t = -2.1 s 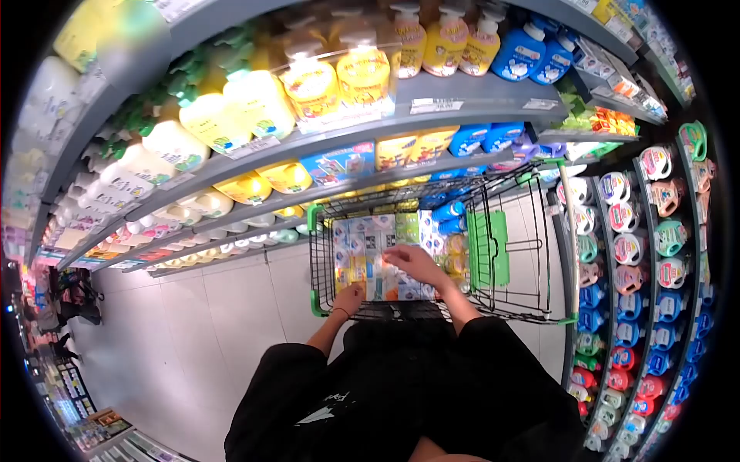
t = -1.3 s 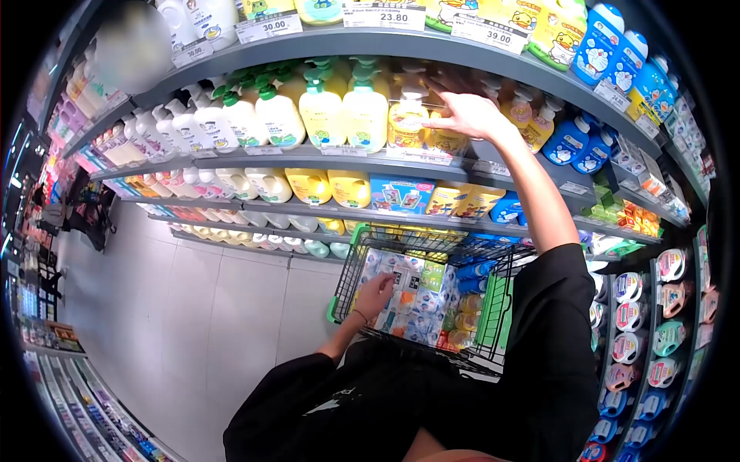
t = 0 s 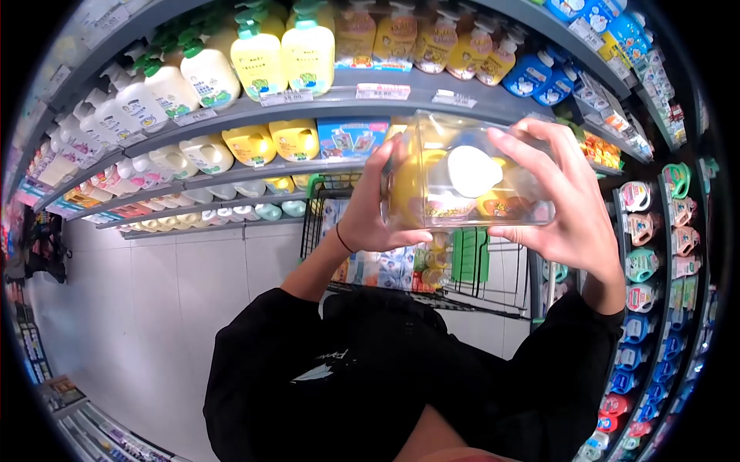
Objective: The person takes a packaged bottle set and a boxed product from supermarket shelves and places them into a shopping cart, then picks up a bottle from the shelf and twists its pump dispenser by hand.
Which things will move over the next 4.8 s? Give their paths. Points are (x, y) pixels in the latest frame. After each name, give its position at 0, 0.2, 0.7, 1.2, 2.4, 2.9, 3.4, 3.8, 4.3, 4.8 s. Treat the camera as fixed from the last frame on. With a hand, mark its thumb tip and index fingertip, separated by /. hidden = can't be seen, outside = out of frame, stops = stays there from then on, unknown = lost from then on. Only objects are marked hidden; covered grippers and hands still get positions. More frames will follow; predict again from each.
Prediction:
clear twin pack of yellow pump bottles: (468, 176) (442, 236) (414, 285) (439, 312) (490, 335) (489, 335) (478, 324) stops
left hand: (425, 240)/(393, 138) (409, 267)/(396, 205) (375, 277)/(387, 252) (414, 274)/(425, 275) (501, 321)/(495, 314) (495, 322)/(489, 317) (470, 312)/(468, 309) (467, 304)/(465, 300) (476, 313)/(472, 302) (471, 313)/(470, 302)
right hand: (504, 231)/(502, 135) (462, 248)/(451, 180) (470, 285)/(465, 254) (487, 316)/(470, 306) (538, 339)/(523, 327) (533, 336)/(519, 324) (527, 323)/(508, 312) (525, 322)/(509, 311) stops

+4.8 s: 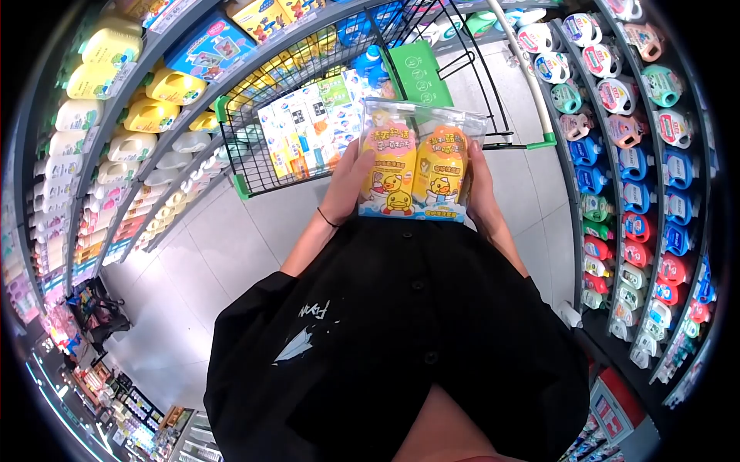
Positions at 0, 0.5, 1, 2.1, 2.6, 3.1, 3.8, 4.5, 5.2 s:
clear twin pack of yellow pump bottles: (417, 162) (414, 165) (402, 164) (388, 212) (373, 223) (372, 225) (373, 225) (376, 230) (376, 231)
left hand: (372, 151)/(381, 138) (366, 155)/(374, 140) (338, 144)/(371, 136) (342, 139)/(403, 140) (344, 156)/(404, 155) (338, 165)/(398, 160) (337, 145)/(391, 136) (322, 150)/(373, 137) (314, 149)/(362, 131)
right hand: (474, 141)/(447, 134) (471, 144)/(447, 133) (447, 154)/(452, 126) (441, 201)/(439, 98) (437, 195)/(427, 121) (435, 188)/(420, 127) (439, 160)/(423, 132) (445, 152)/(427, 145) (450, 154)/(427, 142)

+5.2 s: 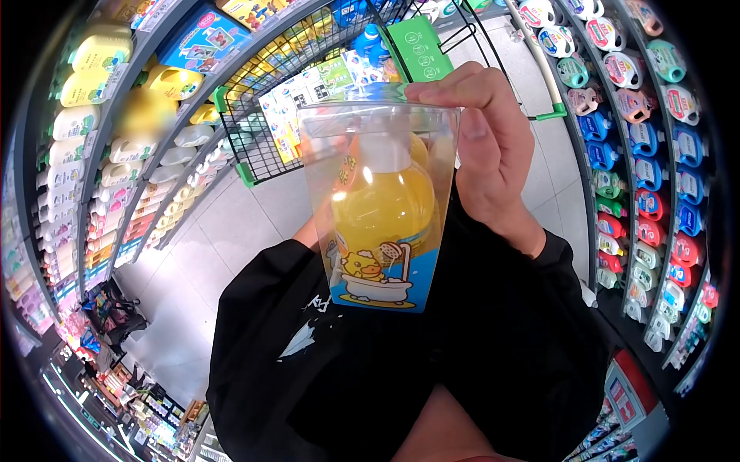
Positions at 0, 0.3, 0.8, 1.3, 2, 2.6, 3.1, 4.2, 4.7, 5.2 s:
clear twin pack of yellow pump bottles: (380, 206) (376, 206) (374, 203) (370, 194) (304, 155) (332, 185) (356, 223) (602, 254) (606, 164) (541, 86)
left hand: (311, 126)/(362, 105) (318, 123)/(365, 102) (304, 129)/(348, 104) (301, 115)/(340, 90) (224, 180)/(263, 136) (195, 134)/(235, 101) (221, 216)/(254, 59) (607, 259)/(601, 206) (577, 172)/(554, 100) (528, 101)/(461, 35)
right hand: (453, 111)/(426, 101) (455, 117)/(421, 103) (440, 111)/(416, 93) (412, 149)/(400, 100) (365, 221)/(344, 151) (357, 242)/(351, 179) (418, 269)/(418, 203) (592, 297)/(583, 251) (634, 213)/(607, 161) (589, 117)/(544, 88)

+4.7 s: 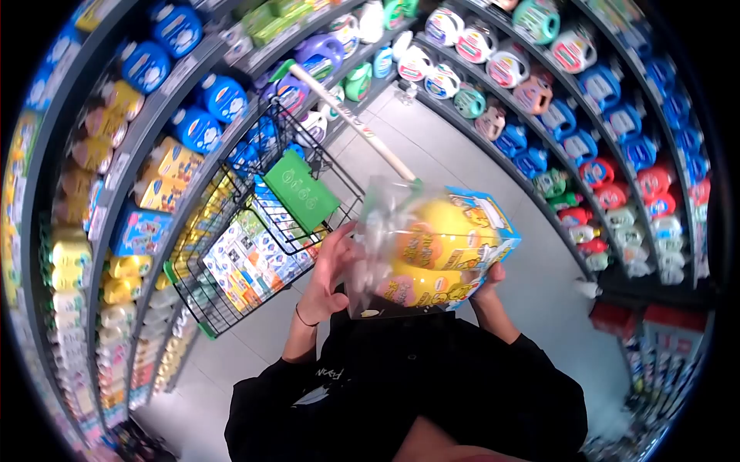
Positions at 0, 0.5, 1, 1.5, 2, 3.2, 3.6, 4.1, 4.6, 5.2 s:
clear twin pack of yellow pump bottles: (430, 248) (309, 224) (454, 144) (520, 130) (507, 108) (351, 36) (326, 14) (283, 48) (269, 140) (262, 142)
left hand: (351, 304)/(348, 224) (275, 278)/(252, 219) (432, 190)/(372, 157) (526, 153)/(473, 124) (514, 129)/(459, 117) (368, 50)/(316, 76) (337, 11)/(296, 46) (319, 49)/(257, 86) (294, 139)/(250, 159) (285, 150)/(248, 159)
right hand: (499, 268)/(461, 223) (380, 222)/(359, 200) (499, 147)/(451, 145) (541, 138)/(507, 139) (530, 110)/(502, 113) (371, 24)/(356, 44) (345, 11)/(329, 28) (274, 25)/(259, 52) (245, 116)/(244, 129) (281, 122)/(269, 131)

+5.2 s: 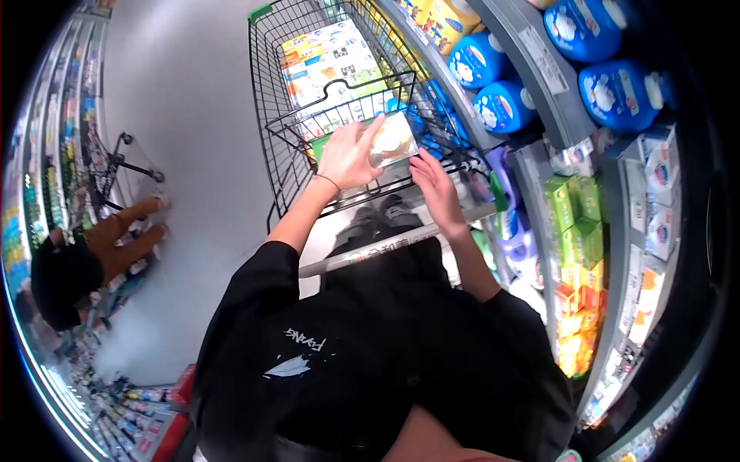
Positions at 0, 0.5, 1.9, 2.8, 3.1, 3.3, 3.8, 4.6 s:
clear twin pack of yellow pump bottles: (391, 141) (418, 127) (422, 115) (408, 114) (407, 116) stops
left hand: (380, 162)/(382, 115) (407, 146)/(419, 104) (417, 125)/(424, 89) (384, 141)/(371, 125) (379, 158)/(373, 149) (368, 167)/(361, 158) (332, 276)/(333, 263) (279, 329)/(279, 319)
right hand: (415, 171)/(418, 150) (428, 160)/(429, 145) (427, 159)/(425, 148) (402, 141)/(406, 137) (398, 142)/(405, 136) (395, 148)/(406, 134) (396, 159)/(396, 151) (360, 193)/(367, 182)

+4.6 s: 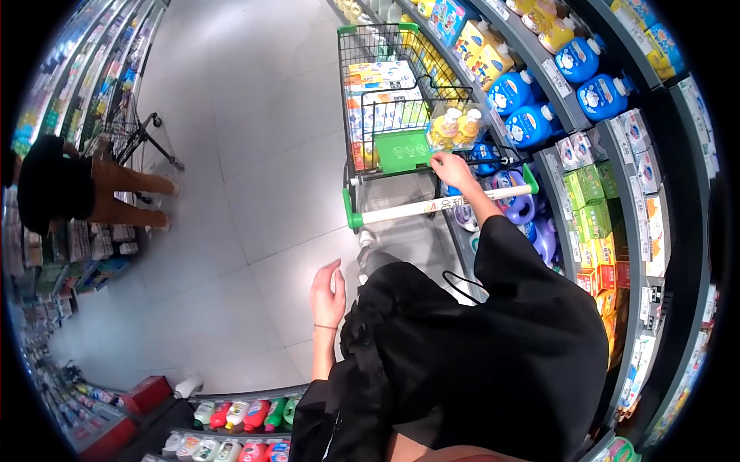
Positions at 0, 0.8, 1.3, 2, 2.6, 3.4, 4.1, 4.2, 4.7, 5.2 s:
blue product box: (447, 20) (447, 20) (447, 20) (447, 20) (447, 20) (452, 22) (453, 21) (452, 19) outside (378, 19)
left hand: (338, 273)/(338, 263) (374, 198)/(376, 186) (324, 180)/(333, 168) (208, 135)/(213, 136) (330, 28)/(333, 30) (448, 2)/outside (431, 7)/(442, 1) (428, 6)/outside outside outside
right hand: (431, 162)/(434, 159) (416, 144)/(425, 142) (391, 138)/(399, 142) (335, 152)/(355, 154) (324, 94)/(330, 100) (330, 23)/(341, 29) (342, 21)/(352, 27) (347, 21)/(359, 26) (385, 12)/(422, 16) (370, 3)/(391, 9)

